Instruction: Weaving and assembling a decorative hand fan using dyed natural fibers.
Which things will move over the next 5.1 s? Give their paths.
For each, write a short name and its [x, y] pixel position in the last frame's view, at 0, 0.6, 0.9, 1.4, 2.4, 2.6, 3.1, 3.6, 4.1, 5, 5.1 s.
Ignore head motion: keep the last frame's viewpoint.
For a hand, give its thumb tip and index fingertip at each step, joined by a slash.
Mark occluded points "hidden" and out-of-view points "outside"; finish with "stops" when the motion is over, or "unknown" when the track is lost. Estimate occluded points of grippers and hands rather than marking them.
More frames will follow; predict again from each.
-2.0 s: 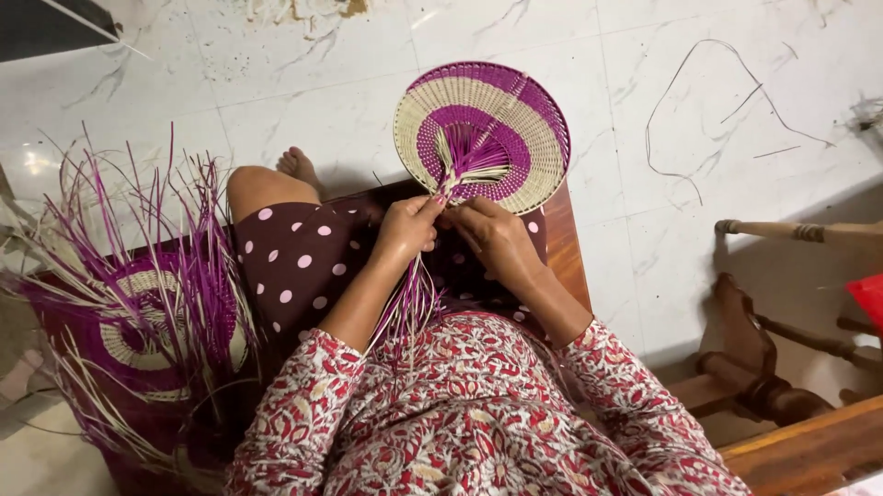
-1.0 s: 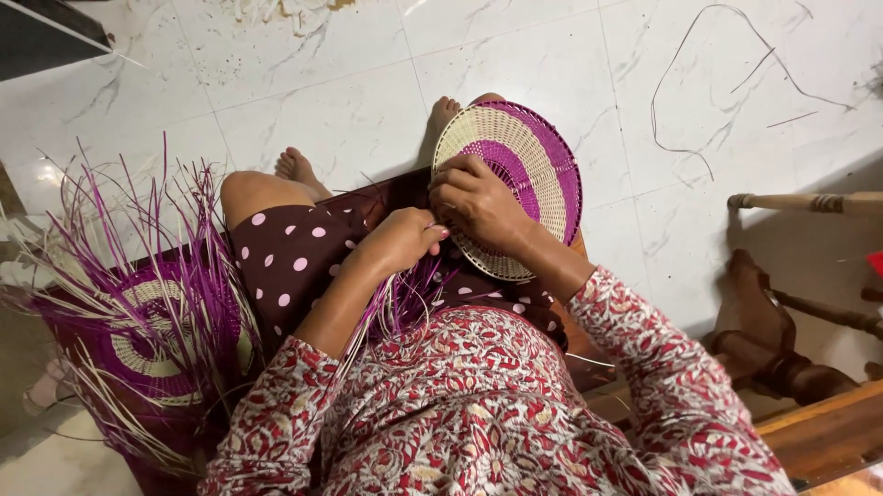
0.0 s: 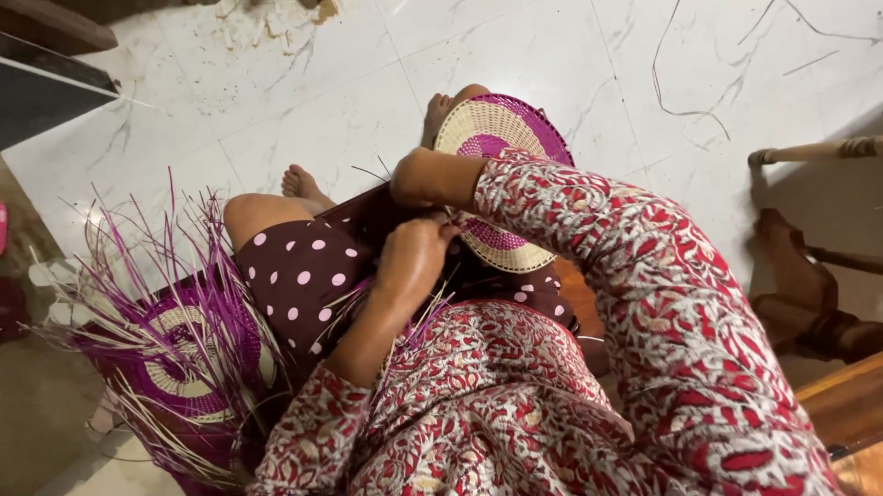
purple and cream woven fan with gathered fiber handle: [502, 163] [465, 114] [486, 113] [497, 114] [478, 122] [488, 124] [493, 139] [492, 143] [494, 138] [474, 124] [476, 123]
thin dark binding wire: hidden hidden hidden hidden [447, 191] [452, 195] [437, 200] [438, 198] [448, 204] [459, 205] [461, 206]
left hand: [458, 235]/[444, 239] [397, 183]/[407, 200] [405, 181]/[414, 196] [419, 173]/[425, 195] [427, 177]/[439, 196] [434, 185]/[443, 190] [442, 196]/[446, 205] [437, 201]/[442, 207] [438, 204]/[443, 212] [434, 198]/[445, 202] [436, 198]/[447, 202]
right hand: [401, 196]/[398, 195] [466, 233]/[463, 231] [467, 202]/[460, 187] [470, 217]/[469, 199] [464, 195]/[452, 204] [456, 212]/[449, 210] [449, 219]/[447, 219] [451, 214]/[455, 212] [461, 209]/[463, 214] [476, 227]/[470, 206] [472, 222]/[464, 205]

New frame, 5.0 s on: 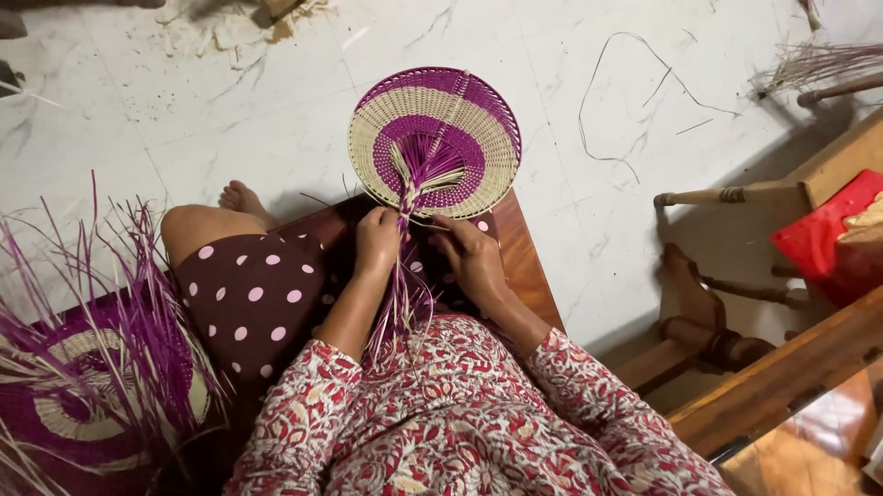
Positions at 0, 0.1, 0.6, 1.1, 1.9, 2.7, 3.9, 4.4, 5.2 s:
left hand: [392, 215]/[402, 219] [394, 215]/[404, 219] [404, 221]/[412, 229] [403, 224]/[406, 229] [413, 216]/[403, 224] [413, 225]/[409, 209] [417, 228]/[420, 221] [411, 229]/[415, 234] [410, 229]/[416, 224]
right hand: [436, 242]/[431, 222] [433, 238]/[426, 220] [438, 222]/[435, 212] [427, 218]/[421, 215] [409, 224]/[410, 223] [423, 212]/[424, 220] [419, 209]/[421, 213] [428, 230]/[427, 221] [417, 238]/[423, 226]

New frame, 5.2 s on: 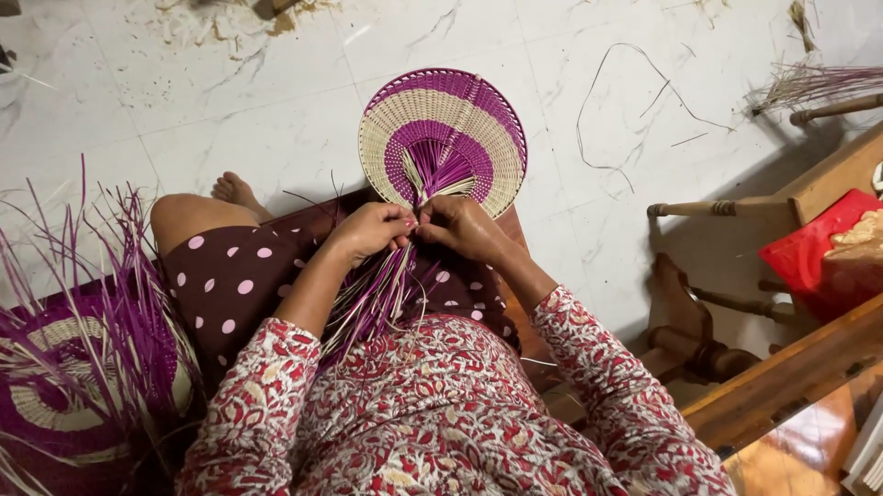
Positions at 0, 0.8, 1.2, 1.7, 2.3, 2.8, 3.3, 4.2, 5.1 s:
purple and cream woven fan with gathered fiber handle: [441, 149] [462, 146] [462, 150] [462, 150] [478, 160] [467, 151] [470, 151] [471, 147] [459, 145]
thin dark binding wire: [415, 222] [412, 206] [411, 203] [416, 201] [418, 204] [424, 203] [424, 205] [431, 206] [434, 204]
left hand: [408, 225]/[415, 221] [394, 201]/[394, 198] [395, 203]/[399, 202] [406, 202]/[409, 205] [414, 198]/[411, 197] [412, 205]/[407, 207] [407, 206]/[406, 206] [425, 210]/[433, 203] [431, 210]/[434, 206]
right hand: [415, 234]/[422, 223] [425, 227]/[429, 223] [432, 221]/[433, 211] [434, 223]/[433, 217] [430, 230]/[434, 227] [432, 206]/[430, 210] [429, 210]/[429, 213] [432, 211]/[431, 209] [441, 197]/[435, 196]

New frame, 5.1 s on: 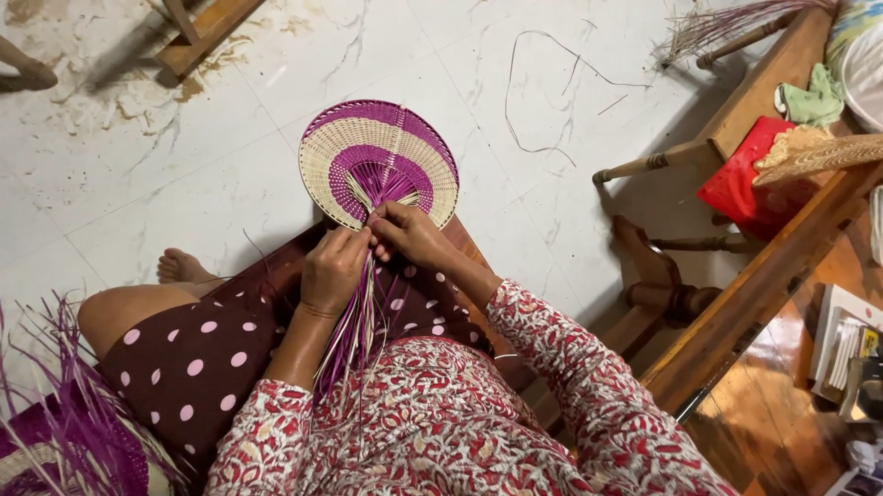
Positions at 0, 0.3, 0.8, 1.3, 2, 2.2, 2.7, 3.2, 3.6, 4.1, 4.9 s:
purple and cream woven fan with gathered fiber handle: [378, 169] [379, 170] [379, 166] [381, 162] [387, 167] [392, 166] [384, 166] [331, 161] [267, 189] [264, 210] [259, 325]
left hand: [368, 238]/[370, 234] [369, 238]/[373, 234] [365, 244]/[370, 239] [364, 239]/[369, 238] [355, 228]/[350, 224] [353, 224]/[352, 222] [372, 254]/[365, 251] [135, 260]/[104, 230] [159, 242]/[166, 240] [125, 241]/[99, 212] [237, 270]/[240, 260]
right hand: [374, 224]/[369, 224] [376, 221]/[371, 221] [370, 244]/[376, 231] [365, 246]/[375, 238] [387, 256]/[386, 244] [387, 256]/[386, 248] [401, 236]/[388, 235] [411, 110]/[397, 113] [396, 165]/[382, 164] [392, 235]/[384, 219] [258, 249]/[239, 246]

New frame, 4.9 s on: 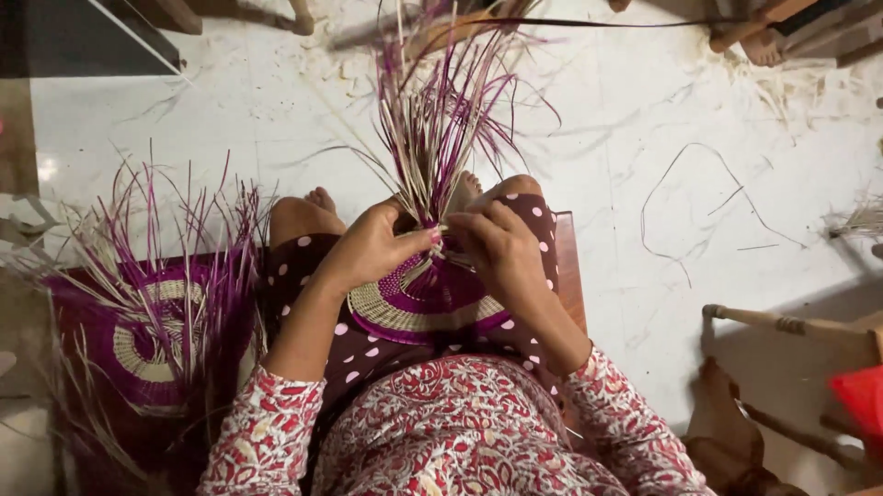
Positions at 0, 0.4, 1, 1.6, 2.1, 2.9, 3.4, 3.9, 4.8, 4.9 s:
left hand: [439, 236]/[441, 230] [419, 234]/[431, 218] [428, 187]/[415, 223] [421, 225]/[418, 236] [422, 225]/[426, 222] [424, 232]/[421, 228] [422, 194]/[391, 236] [411, 235]/[413, 232] [407, 233]/[405, 243] [412, 229]/[412, 241]
right hand: [457, 228]/[446, 219] [453, 225]/[449, 215] [452, 223]/[453, 214] [458, 221]/[460, 212] [458, 228]/[461, 222] [441, 208]/[454, 210] [498, 160]/[503, 96] [450, 205]/[436, 199] [438, 228]/[439, 218] [435, 223]/[440, 218]

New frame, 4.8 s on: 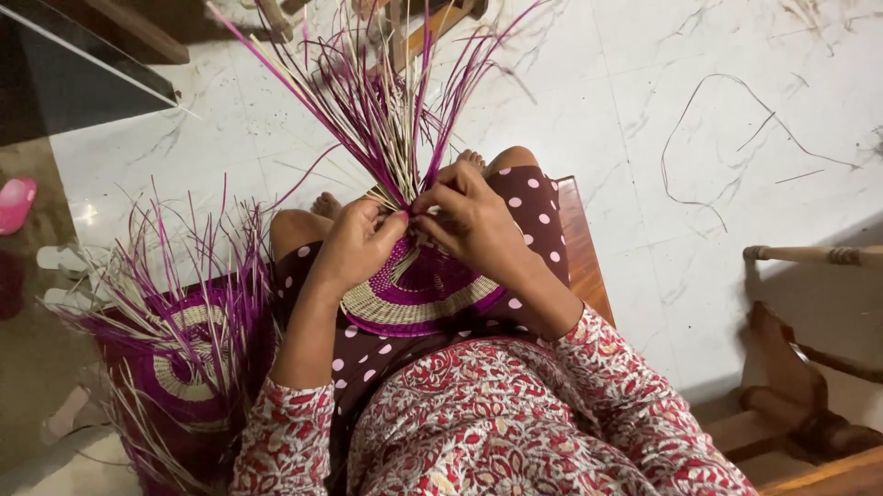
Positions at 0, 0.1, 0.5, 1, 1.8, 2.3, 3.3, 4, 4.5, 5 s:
purple and cream woven fan with gathered fiber handle: [417, 282] [417, 282] [420, 285] [434, 284] [417, 271] [416, 320] [412, 280] [422, 278] stops
left hand: [396, 226]/[398, 236] [400, 222]/[403, 234] [402, 229]/[407, 234] [405, 241]/[408, 226] [438, 209]/[406, 221] [429, 206]/[442, 178] [387, 204]/[396, 189] [404, 186]/[402, 221] [394, 207]/[398, 183] [395, 211]/[400, 184]
right hand: [421, 217]/[421, 208] [418, 213]/[421, 208] [425, 209]/[432, 199] [416, 208]/[431, 204] [359, 231]/[378, 124] [495, 28]/[443, 64] [420, 223]/[435, 218] [428, 210]/[430, 205] [427, 212]/[431, 207] [419, 211]/[425, 206]

